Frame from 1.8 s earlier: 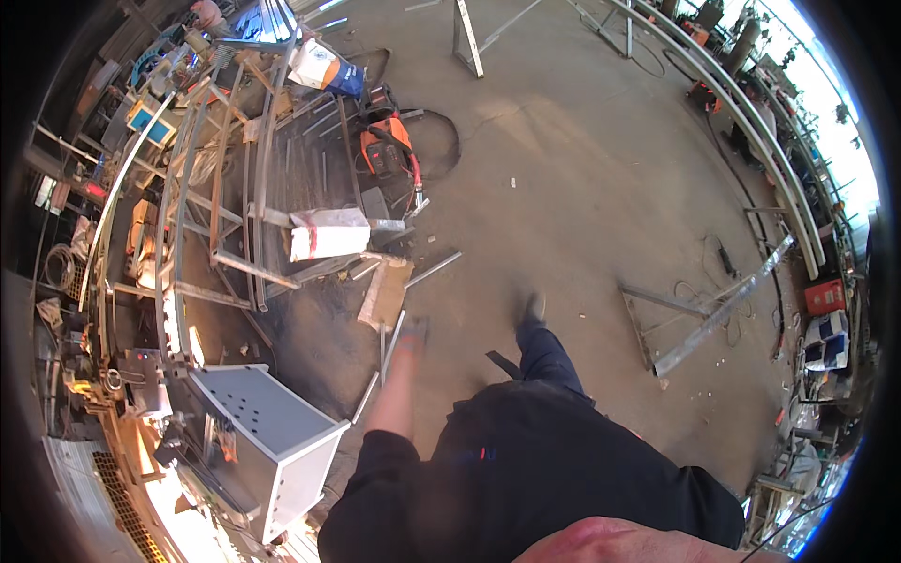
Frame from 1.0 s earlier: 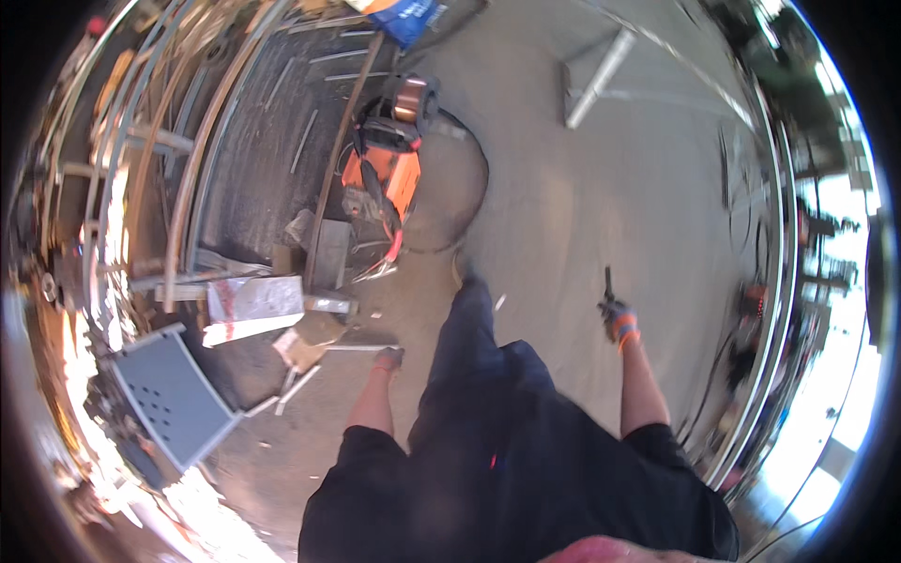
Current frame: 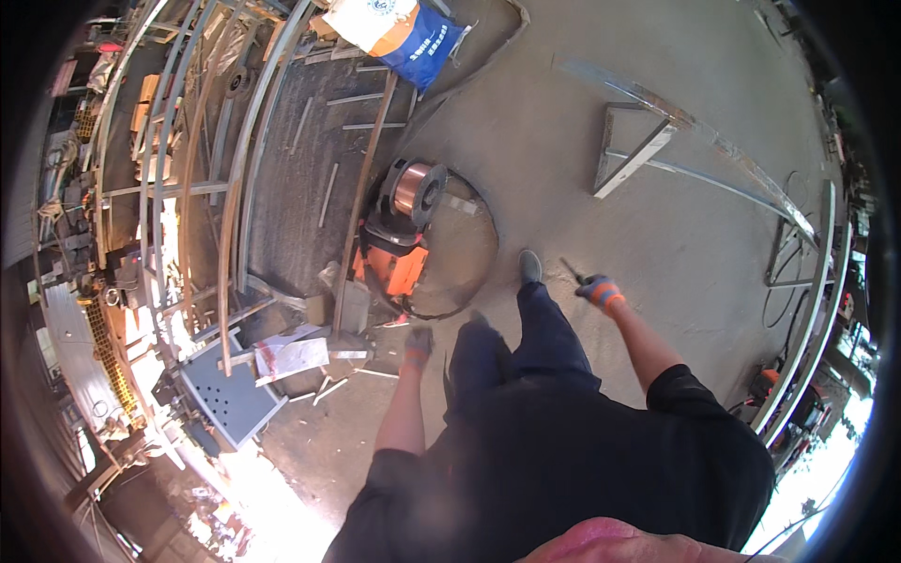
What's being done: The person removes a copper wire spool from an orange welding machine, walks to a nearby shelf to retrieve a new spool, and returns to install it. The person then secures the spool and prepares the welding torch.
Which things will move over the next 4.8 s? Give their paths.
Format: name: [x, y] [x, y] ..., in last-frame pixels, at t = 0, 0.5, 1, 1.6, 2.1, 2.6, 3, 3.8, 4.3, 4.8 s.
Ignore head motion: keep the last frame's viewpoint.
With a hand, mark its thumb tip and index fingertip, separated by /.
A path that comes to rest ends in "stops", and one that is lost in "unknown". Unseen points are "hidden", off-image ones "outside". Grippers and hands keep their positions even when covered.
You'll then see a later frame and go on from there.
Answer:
green-handled pliers: [576, 274] [603, 302] [579, 198] [606, 69] [592, 34] [646, 16] outside outside [414, 11] [244, 141]
left hand: [425, 329]/[428, 335] [480, 289]/[478, 273] [449, 162]/[444, 162] [459, 12]/[454, 19] outside outside outside [584, 4]/[591, 9] [502, 103]/[500, 111] [391, 230]/[394, 226]
right hand: [575, 292]/[585, 288] [596, 315]/[602, 317] [575, 220]/[578, 216] [593, 73]/[600, 82] [581, 31]/[586, 46] [639, 13]/[642, 19] outside outside outside [261, 130]/[254, 129]

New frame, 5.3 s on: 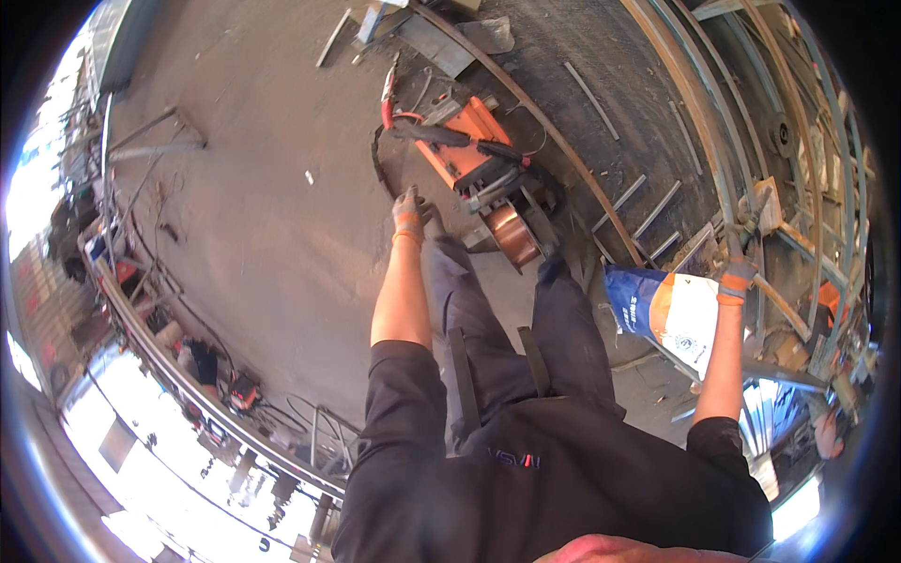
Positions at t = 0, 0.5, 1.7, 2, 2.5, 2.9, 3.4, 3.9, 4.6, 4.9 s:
green-handled pliers: [742, 225] [529, 413] [331, 407] [331, 395] [336, 295] [315, 245] [304, 288] [164, 214] [159, 199] [163, 258]
red-handled welding torch with black cable: [387, 110] [386, 104] [137, 434] hidden [82, 360] [132, 364] [174, 365] [172, 341] [190, 305] [202, 297]
left hand: [413, 184]/[416, 189] [397, 117]/[405, 126] [143, 396]/[155, 409] unknown
right hand: [737, 237]/[743, 221] [507, 422]/[509, 419] [324, 400]/[324, 398] [328, 385]/[326, 388] [327, 295]/[327, 295] [306, 251]/[310, 249] [297, 283]/[300, 285] [165, 228]/[172, 225] [157, 213]/[163, 209] [159, 257]/[163, 256]

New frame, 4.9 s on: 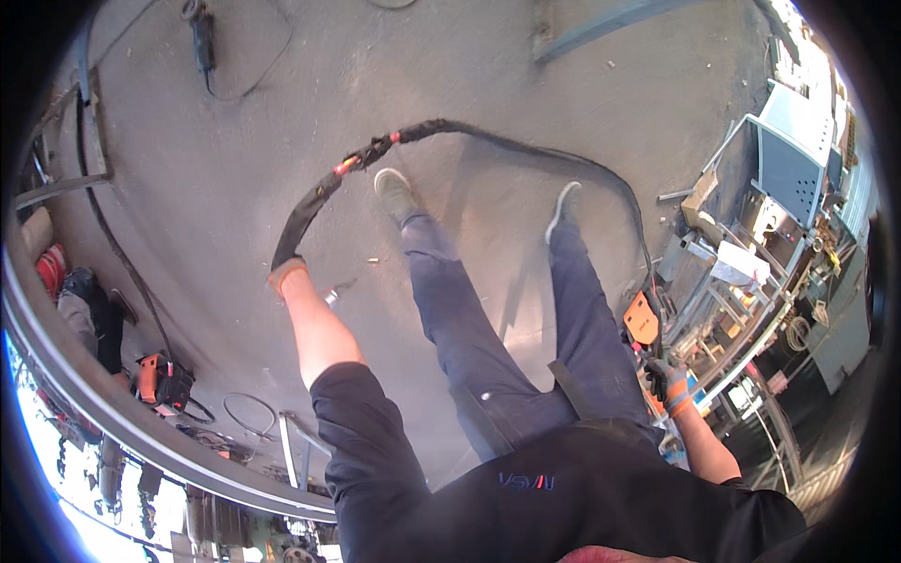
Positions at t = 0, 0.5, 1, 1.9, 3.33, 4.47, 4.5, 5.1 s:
green-handled pliers: [646, 362] [566, 334] [536, 378] [610, 380] [647, 359] [640, 370] [639, 372] [621, 372]
red-handled welding torch with black cable: [324, 300] [294, 251] [328, 232] hidden hidden hidden hidden hidden
orange welding machine side cover: [641, 318] [641, 318] [641, 318] [641, 318] [641, 318] [639, 330] [645, 331] [671, 335]
left hand: [295, 265]/[288, 272] [278, 197]/[265, 205] [436, 271]/[440, 257] [612, 362]/[612, 353] [656, 316]/[654, 308] [656, 335]/[647, 328] [658, 336]/[649, 330] [677, 344]/[668, 340]
right hand: [652, 362]/[650, 361] [559, 365]/[559, 358] [531, 401]/[527, 395] [610, 379]/[608, 375] [645, 355]/[647, 354] [642, 368]/[642, 366] [642, 371]/[642, 368] [635, 377]/[636, 376]

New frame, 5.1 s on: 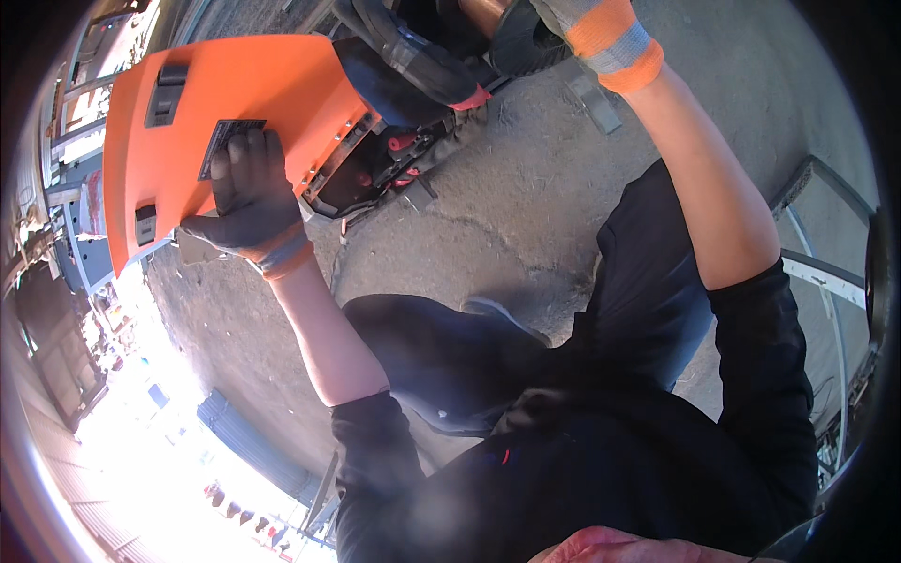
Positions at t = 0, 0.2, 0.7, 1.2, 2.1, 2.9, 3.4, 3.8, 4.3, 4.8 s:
green-handled pliers: outside [620, 21] [687, 81] [554, 150] hidden hidden hidden hidden hidden hidden
left hand: [176, 231]/[221, 138] [204, 182]/[251, 115] outside [491, 99]/[474, 65] [504, 92]/[491, 71] [522, 81]/[514, 66] [472, 72]/[482, 60] [489, 83]/[492, 69] [509, 78]/[504, 58] [527, 68]/[522, 55]
right hand: outside outside [653, 134]/[638, 100] [540, 175]/[544, 170] [465, 153]/[459, 139] [457, 138]/[456, 118] [492, 118]/[473, 112] [467, 141]/[469, 120] [482, 140]/[480, 120] [503, 141]/[503, 119]

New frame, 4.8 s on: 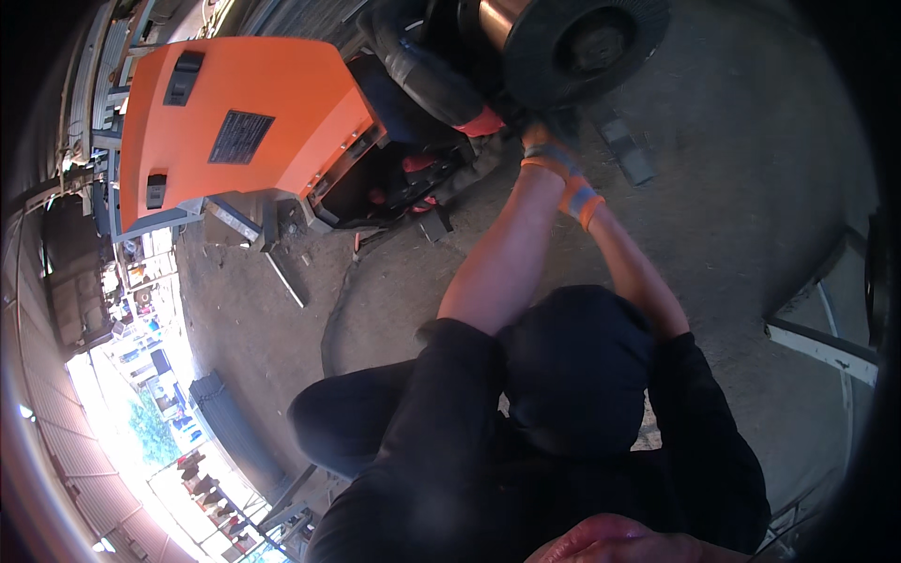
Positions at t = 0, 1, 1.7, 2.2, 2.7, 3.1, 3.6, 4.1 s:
black spool of copper wire: [570, 39] [559, 28] [558, 28] [557, 18] [561, 18] outside outside [554, 17]
left hand: [563, 110]/[560, 97] [526, 117]/[521, 95] [536, 105]/[524, 90] [535, 109]/[519, 94] [526, 93]/[504, 73] [515, 107]/[518, 91] [543, 130]/[527, 113] [545, 84]/[495, 42]
right hand: [530, 184]/[534, 162] [609, 58]/[623, 42] [597, 69]/[605, 58] [612, 31]/outside [610, 14]/outside [477, 79]/[476, 75] [483, 31]/[481, 26] outside

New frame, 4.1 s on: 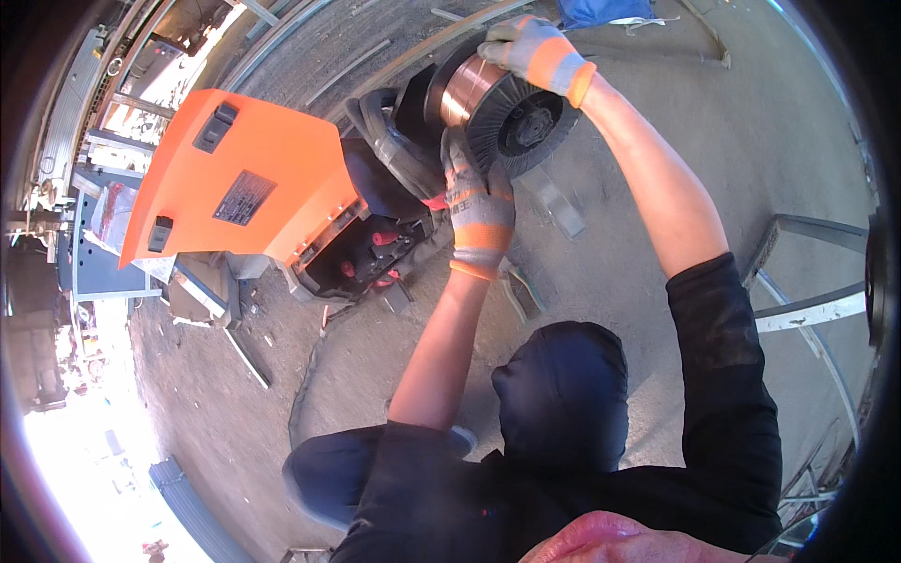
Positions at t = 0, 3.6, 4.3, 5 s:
black spool of copper wire: [501, 107] [537, 105] [501, 93] [539, 100]
left hand: [493, 161]/[453, 128] [493, 65]/[498, 39] [506, 113]/[482, 92] [484, 107]/[476, 95]
right hand: [487, 57]/[478, 46] [550, 15]/[537, 2] outside outside

